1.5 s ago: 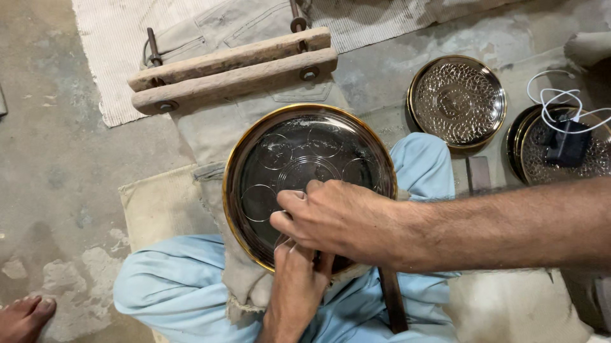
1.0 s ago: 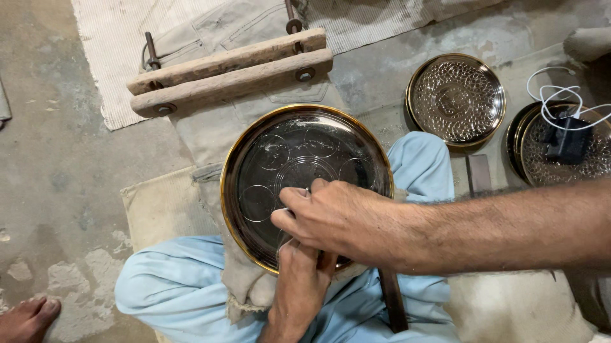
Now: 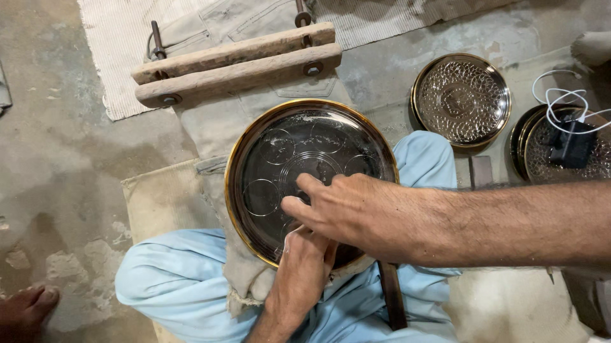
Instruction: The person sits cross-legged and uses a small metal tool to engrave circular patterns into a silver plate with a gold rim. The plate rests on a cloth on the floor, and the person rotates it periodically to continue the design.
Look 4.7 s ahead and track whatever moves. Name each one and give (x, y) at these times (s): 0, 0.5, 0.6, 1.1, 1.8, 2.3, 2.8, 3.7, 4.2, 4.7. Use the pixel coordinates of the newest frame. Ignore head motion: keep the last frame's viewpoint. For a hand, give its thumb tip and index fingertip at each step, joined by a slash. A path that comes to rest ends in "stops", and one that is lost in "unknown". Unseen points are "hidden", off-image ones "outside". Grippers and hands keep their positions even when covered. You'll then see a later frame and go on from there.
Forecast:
silver plate with gold rim and engraved circles: (311, 184) (311, 184) (311, 184) (311, 184) (308, 184) (306, 192) (304, 196) (307, 196) (312, 194) (319, 192)
small metal divider compass: hidden hidden hidden hidden (351, 214) (367, 205) (365, 226) (339, 221) (348, 215) (355, 215)
left hand: (334, 239)/(335, 229) (349, 247)/(345, 219) (344, 239)/(338, 204) (302, 230)/(314, 211) (227, 188)/(241, 185) (233, 212)/(246, 169) (232, 214)/(241, 169) (227, 213)/(237, 167) (227, 210)/(235, 166) (237, 206)/(241, 161)
right hand: (367, 231)/(306, 203) (335, 287)/(280, 244) (275, 296)/(265, 235) (355, 244)/(343, 230) (361, 224)/(360, 222) (371, 195)/(376, 210) (414, 246)/(370, 221) (385, 232)/(381, 231) (379, 229)/(362, 209) (368, 217)/(379, 219)

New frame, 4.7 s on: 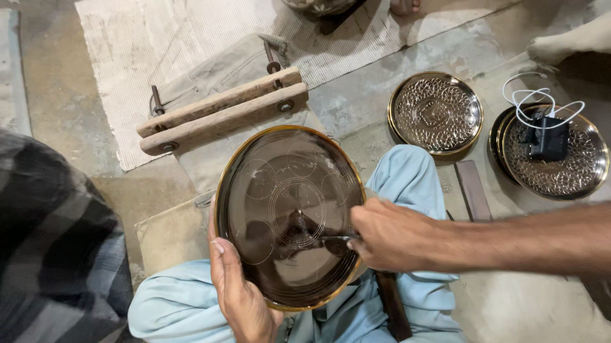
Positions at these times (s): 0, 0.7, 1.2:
silver plate with gold rim and engraved circles: (291, 217) (285, 198) (264, 198)
small metal divider compass: (346, 238) (436, 218) (483, 208)
left hand: (216, 236)/(224, 197) (207, 196)/(218, 180) (187, 190)/(166, 165)
right hand: (358, 239)/(371, 241) (355, 213)/(326, 193) (468, 207)/(480, 188)

